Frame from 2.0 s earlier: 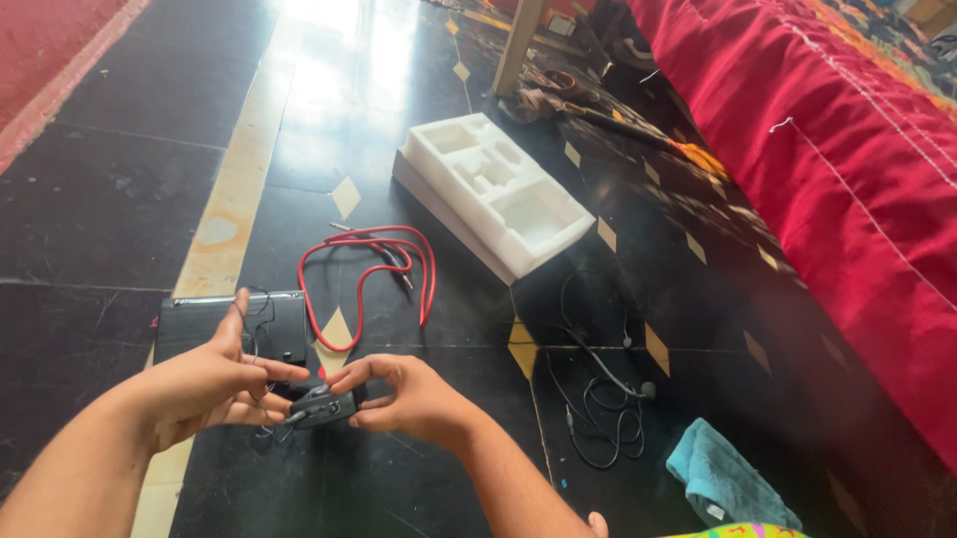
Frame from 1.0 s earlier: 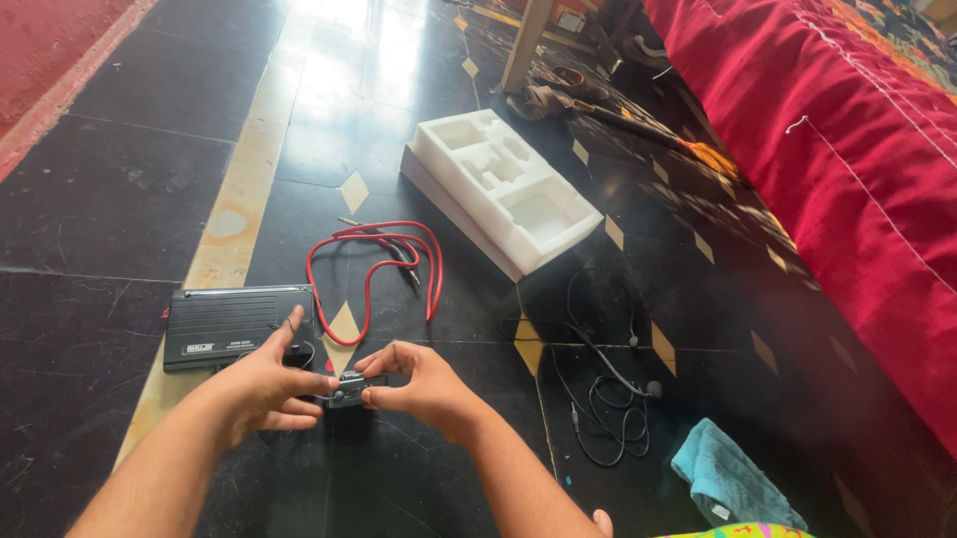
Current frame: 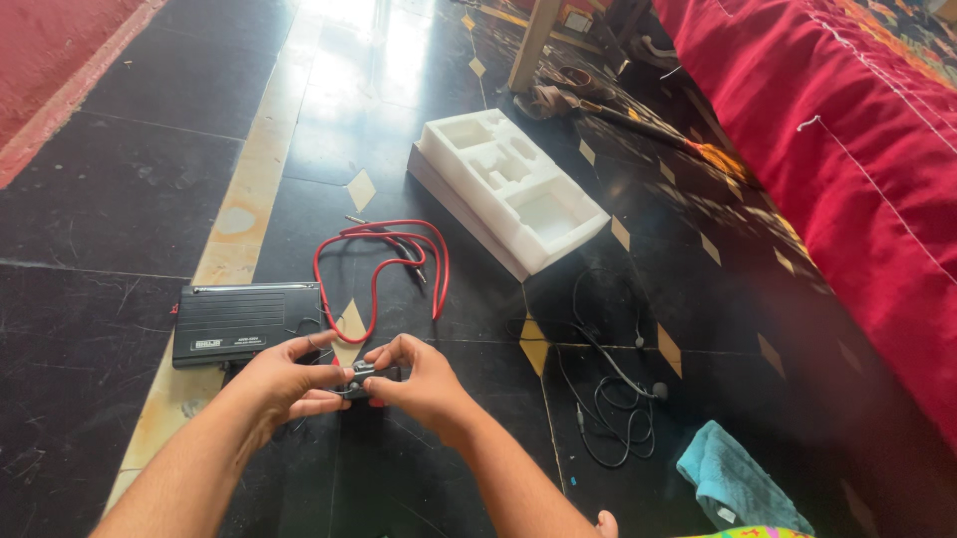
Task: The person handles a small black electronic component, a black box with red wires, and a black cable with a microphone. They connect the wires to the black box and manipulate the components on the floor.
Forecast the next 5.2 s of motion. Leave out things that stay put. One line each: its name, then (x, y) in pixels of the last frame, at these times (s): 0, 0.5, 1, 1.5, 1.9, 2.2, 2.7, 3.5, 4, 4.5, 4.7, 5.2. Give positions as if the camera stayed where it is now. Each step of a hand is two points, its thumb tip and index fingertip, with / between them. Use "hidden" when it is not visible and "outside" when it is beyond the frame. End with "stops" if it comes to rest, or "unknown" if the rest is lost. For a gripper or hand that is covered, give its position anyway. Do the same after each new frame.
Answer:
small black bodypack transmitter: (363, 380) (371, 376) (369, 380) (368, 381) (372, 381) (360, 385) (363, 364) (381, 364) (365, 373) (366, 380) (367, 380) (369, 368)
left hand: (345, 375)/(335, 339) (350, 363)/(354, 361) (345, 366)/(343, 373) (344, 368)/(343, 373) (346, 371)/(344, 375) (305, 343)/(316, 370) (325, 338)/(336, 347) (350, 370)/(348, 363) (355, 396)/(355, 367) (353, 409)/(354, 377) (353, 408)/(353, 377) (363, 373)/(355, 367)
right hand: (369, 384)/(377, 371) (372, 375)/(368, 363) (375, 381)/(370, 366) (370, 378)/(370, 368) (370, 382)/(370, 371) (371, 403)/(383, 366) (376, 411)/(368, 352) (405, 352)/(387, 355) (377, 392)/(381, 347) (367, 409)/(373, 356) (367, 404)/(373, 355) (380, 379)/(390, 323)

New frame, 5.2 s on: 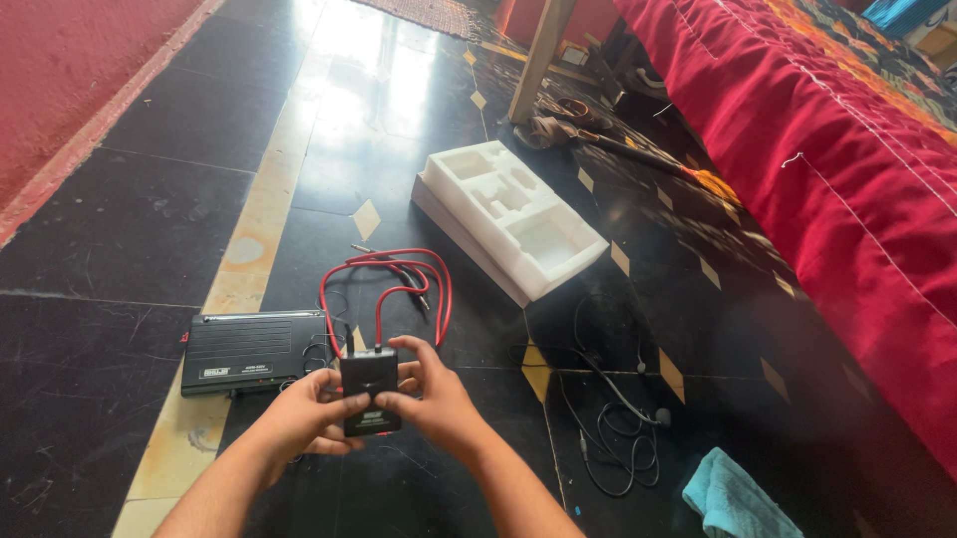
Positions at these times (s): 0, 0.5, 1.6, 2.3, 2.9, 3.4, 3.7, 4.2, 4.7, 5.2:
small black bodypack transmitter: (369, 393) (403, 449) (454, 421) stops
lapel microphone with thin black cable: (307, 443) (307, 443) (303, 412) (364, 404) (364, 382) (390, 375) (362, 393) (355, 387) (390, 384) (375, 413)
left hand: (365, 398)/(358, 391) (292, 330)/(313, 336) (433, 426)/(442, 436) (412, 442)/(413, 467) (369, 424)/(373, 449) (364, 322)/(394, 305) (399, 346)/(408, 334) (310, 290)/(322, 270) (365, 324)/(351, 266) (410, 333)/(402, 327)
right hand: (381, 403)/(391, 347) (412, 437)/(405, 412) (402, 357)/(383, 409) (515, 292)/(504, 303) (569, 287)/(564, 294) (424, 355)/(408, 360) (439, 322)/(409, 346) (409, 362)/(413, 368) (437, 314)/(426, 310) (411, 339)/(409, 327)

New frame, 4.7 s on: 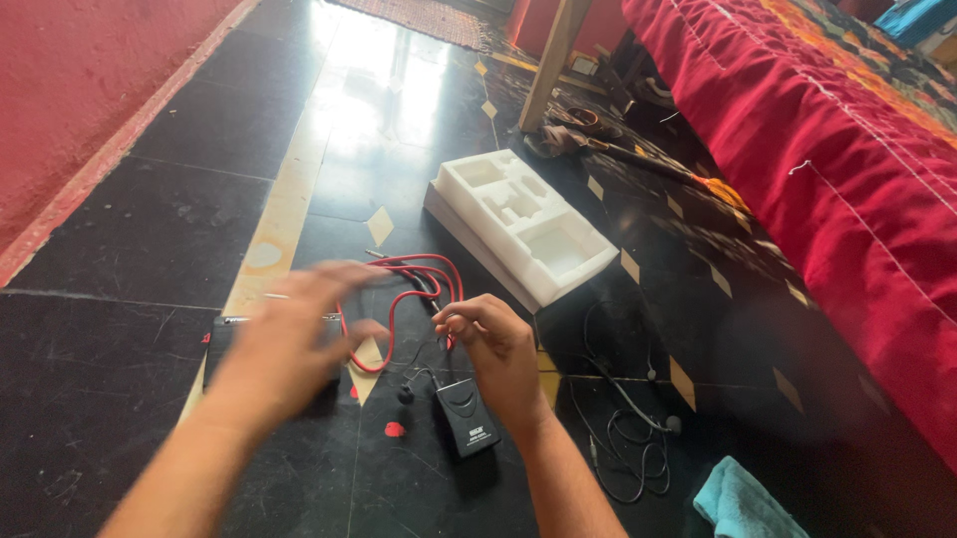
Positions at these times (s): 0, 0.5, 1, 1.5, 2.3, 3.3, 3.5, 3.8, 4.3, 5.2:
lapel microphone with thin black cable: (410, 386) (396, 414) (409, 368) (433, 365) (415, 331) (445, 346) (458, 352) (459, 345) (462, 313) (416, 313)
left hand: (383, 329)/(370, 272) (426, 338)/(417, 332) (312, 255)/(363, 279) (360, 355)/(400, 343) (415, 344)/(409, 319) (414, 349)/(410, 317) (411, 348)/(408, 321) (408, 348)/(402, 303) (398, 340)/(386, 279) (426, 343)/(395, 275)
right hand: (452, 320)/(441, 316) (426, 344)/(425, 332) (482, 318)/(489, 324) (522, 328)/(508, 307) (427, 340)/(425, 325) (453, 338)/(438, 328) (460, 341)/(446, 334) (463, 338)/(449, 330) (476, 319)/(464, 319) (434, 326)/(425, 325)

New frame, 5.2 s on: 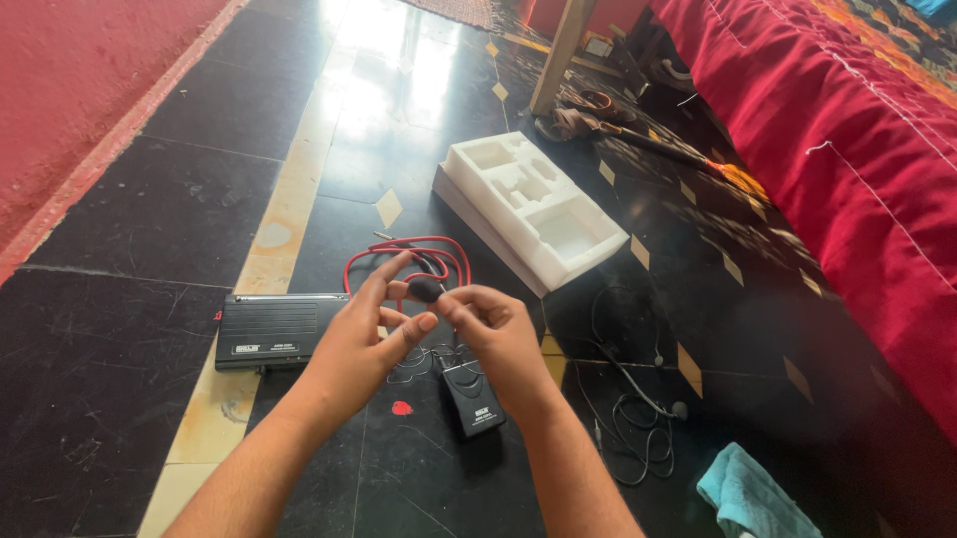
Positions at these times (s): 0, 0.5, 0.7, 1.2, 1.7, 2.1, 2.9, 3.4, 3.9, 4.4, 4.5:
lapel microphone with thin black cable: (426, 291) (423, 370) (415, 377) (412, 391) (415, 377) (425, 382) (436, 385) stops
headset microphone with cable: (632, 384) (632, 384) (632, 384) (632, 384) (632, 384) (632, 384) (632, 384) (632, 384) (627, 351) (667, 262) (678, 263)
left hand: (435, 322)/(404, 255) (408, 434)/(403, 376) (422, 417)/(406, 358) (395, 413)/(382, 353) (430, 466)/(432, 394) (413, 403)/(419, 391) (425, 402)/(421, 351) (425, 387)/(424, 379) (407, 360)/(422, 375) (408, 333)/(433, 342) (412, 336)/(434, 346)
right hand: (443, 306)/(434, 305) (438, 368)/(441, 364) (427, 382)/(429, 378) (423, 401)/(424, 392) (438, 408)/(439, 364) (436, 412)/(436, 371) (443, 360)/(445, 331) (612, 344)/(634, 309) (630, 362)/(633, 364) (657, 267)/(650, 277) (669, 275)/(649, 284)

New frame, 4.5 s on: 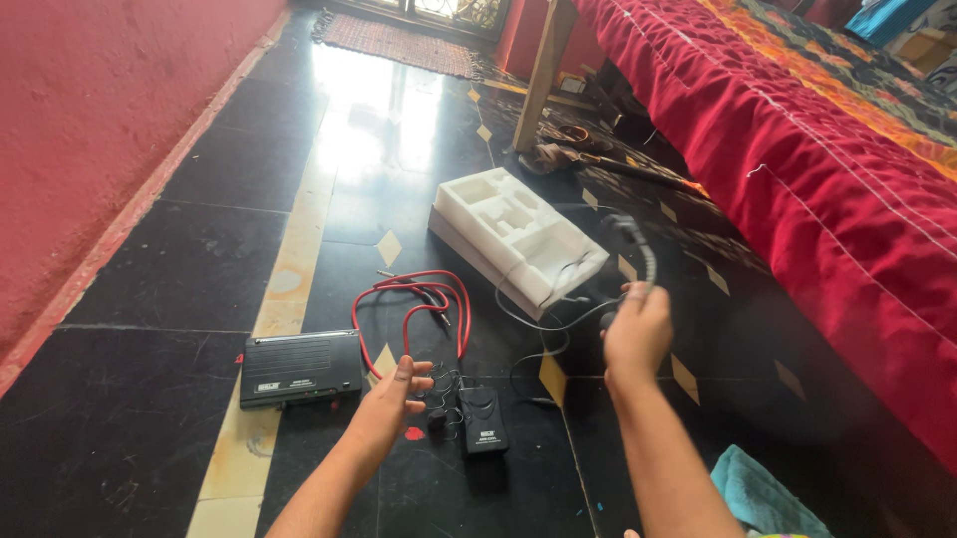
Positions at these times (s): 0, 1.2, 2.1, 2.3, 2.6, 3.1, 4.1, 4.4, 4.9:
headset microphone with cable: (606, 269) (394, 302) (481, 275) (423, 302) (400, 312) (404, 357) (436, 323) (425, 315) (415, 316)
left hand: (405, 359)/(429, 367) (357, 294)/(378, 293) (284, 289)/(237, 251) (365, 315)/(327, 262) (346, 303)/(361, 289) (358, 331)/(381, 318) (430, 341)/(449, 348) (386, 317)/(398, 332) (367, 317)/(385, 326)
right hand: (639, 282)/(623, 292) (495, 300)/(475, 304) (569, 283)/(553, 287) (527, 290)/(507, 299) (495, 304)/(481, 317) (443, 356)/(432, 333) (516, 307)/(484, 307) (514, 300)/(486, 303) (508, 297)/(480, 301)

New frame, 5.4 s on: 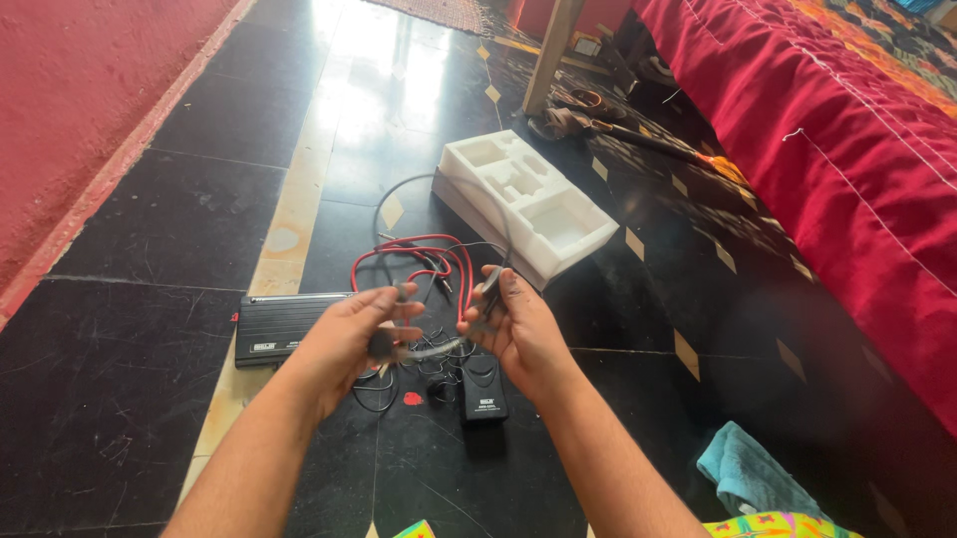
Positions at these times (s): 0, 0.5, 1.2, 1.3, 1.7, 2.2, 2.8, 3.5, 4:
headset microphone with cable: (441, 269) (442, 264) (447, 323) (447, 323) (450, 318) (358, 299) (150, 335) (386, 288) (308, 281)
left hand: (392, 291)/(414, 294) (362, 273)/(372, 266) (446, 312)/(449, 292) (456, 320)/(456, 288) (451, 324)/(443, 285) (329, 259)/(329, 259) (49, 245)/(52, 248) (436, 301)/(437, 297) (370, 268)/(371, 269)
right hand: (514, 272)/(486, 275) (499, 284)/(496, 281) (437, 322)/(426, 314) (437, 322)/(425, 312) (450, 305)/(453, 306) (527, 260)/(513, 276) (676, 272)/(656, 266) (495, 273)/(462, 252) (549, 253)/(532, 249)

